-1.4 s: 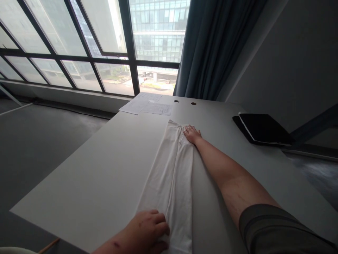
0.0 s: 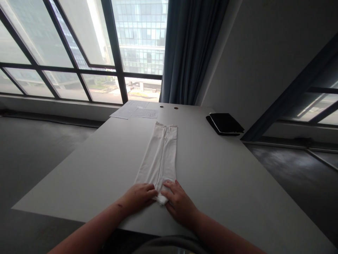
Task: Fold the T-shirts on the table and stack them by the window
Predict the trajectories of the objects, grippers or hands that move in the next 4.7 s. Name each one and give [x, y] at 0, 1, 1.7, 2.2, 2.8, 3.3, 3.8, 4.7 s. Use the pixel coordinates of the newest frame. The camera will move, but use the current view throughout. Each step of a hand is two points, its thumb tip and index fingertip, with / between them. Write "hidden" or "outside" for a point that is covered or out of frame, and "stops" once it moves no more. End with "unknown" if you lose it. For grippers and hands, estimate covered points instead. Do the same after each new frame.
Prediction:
white T-shirt: [160, 159] [162, 156] [162, 165] [166, 168] [166, 162] [166, 161] [165, 161] [165, 165]
left hand: [155, 201]/[155, 197] [157, 188]/[153, 188] [138, 202]/[142, 202] [147, 195]/[150, 192] [148, 171]/[149, 169] [149, 169]/[148, 169] [158, 180]/[160, 172] [151, 189]/[145, 172]
right hand: [166, 203]/[160, 193] [165, 189]/[162, 187] [177, 206]/[169, 203] [185, 195]/[183, 198] [185, 174]/[184, 171] [183, 171]/[182, 171] [177, 180]/[172, 172] [173, 195]/[169, 179]

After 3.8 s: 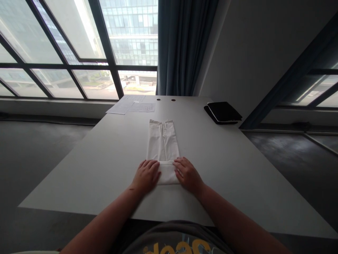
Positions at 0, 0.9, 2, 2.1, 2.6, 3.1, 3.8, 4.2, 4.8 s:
white T-shirt: [164, 153] [164, 157] [165, 158] [165, 158] [166, 163] [166, 157] [166, 163] stops
left hand: [158, 171]/[159, 164] [152, 180]/[145, 164] [152, 147]/[152, 141] [153, 140]/[153, 135] [156, 125]/[156, 123] [155, 126]/[155, 123] [146, 145]/[152, 142] [152, 138]/[152, 134] [153, 133]/[152, 132]
right hand: [176, 169]/[171, 163] [172, 184]/[169, 170] [177, 147]/[175, 142] [175, 141]/[174, 137] [172, 126]/[172, 123] [177, 127]/[176, 126] [182, 143]/[177, 143] [180, 138]/[178, 134] [177, 134]/[176, 133]

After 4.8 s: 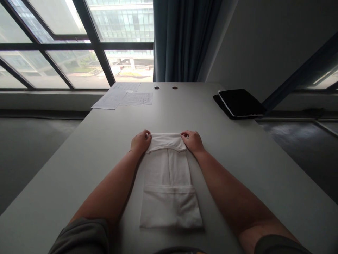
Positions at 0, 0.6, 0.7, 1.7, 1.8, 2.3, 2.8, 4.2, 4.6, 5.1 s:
white T-shirt: [169, 178] [169, 178] [169, 178] [168, 183] [167, 183] [168, 184] [170, 192] [169, 174] [168, 171] [171, 173]
left hand: [150, 136]/[150, 134] [162, 147]/[159, 136] [161, 147]/[159, 136] [151, 223]/[157, 198] [149, 238]/[156, 217] [143, 212]/[152, 208] [141, 205]/[144, 202] [165, 169]/[163, 155] [157, 165]/[156, 152] [171, 151]/[171, 150]
right hand: [182, 136]/[181, 135] [170, 145]/[171, 134] [170, 144]/[172, 134] [189, 226]/[178, 203] [192, 239]/[177, 214] [191, 211]/[182, 202] [199, 219]/[195, 219] [175, 166]/[173, 153] [182, 161]/[181, 149] [184, 155]/[183, 152]

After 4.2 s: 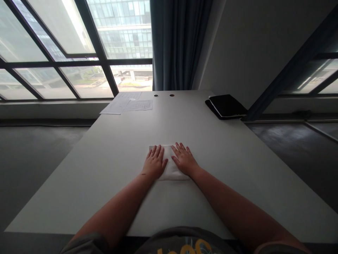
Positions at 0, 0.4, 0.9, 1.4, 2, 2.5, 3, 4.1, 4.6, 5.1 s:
white T-shirt: [169, 163] [168, 162] [171, 162] [171, 161] [176, 169] [183, 165] [186, 168] [221, 119] [226, 109] [228, 102]
left hand: [165, 158]/[164, 147] [158, 156]/[157, 147] [170, 144]/[170, 144] [169, 144]/[168, 146] [171, 149]/[170, 153] [178, 147]/[175, 147] [176, 153]/[173, 154] [174, 141]/[172, 144] stops
right hand: [173, 156]/[172, 146] [179, 153]/[178, 144] [181, 148]/[180, 146] [181, 147]/[181, 141] [183, 153]/[179, 151] [187, 149]/[186, 149] [187, 151]/[187, 151] [213, 112]/[208, 109] unknown

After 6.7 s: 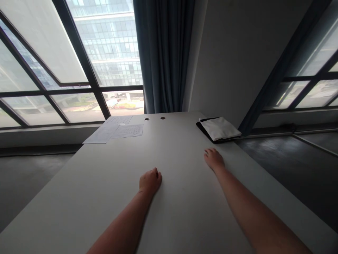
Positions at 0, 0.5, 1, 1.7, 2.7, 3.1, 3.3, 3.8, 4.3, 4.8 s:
left hand: [158, 172]/[156, 175] [136, 183]/[134, 184] [140, 197]/[139, 200] stops
right hand: [206, 154]/[205, 151] [173, 184]/[173, 186] [171, 198]/[174, 204] [169, 202]/[172, 207] stops

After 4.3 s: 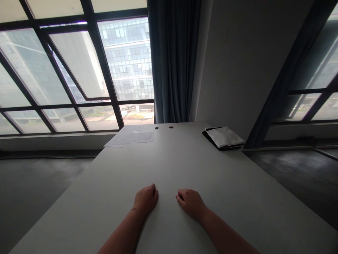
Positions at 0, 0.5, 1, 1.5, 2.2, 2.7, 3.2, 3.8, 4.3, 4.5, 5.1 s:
left hand: [156, 191]/[155, 193] [156, 191]/[154, 193] [156, 191]/[154, 193] [156, 191]/[154, 193] [156, 191]/[154, 193] [155, 190]/[155, 191] [157, 191]/[155, 181] [158, 192]/[155, 181] unknown
right hand: [178, 196]/[180, 201] [178, 196]/[180, 201] [178, 196]/[181, 201] [178, 196]/[180, 201] [178, 195]/[181, 201] [178, 194]/[178, 196] [175, 200]/[172, 187] [173, 203]/[171, 187] unknown

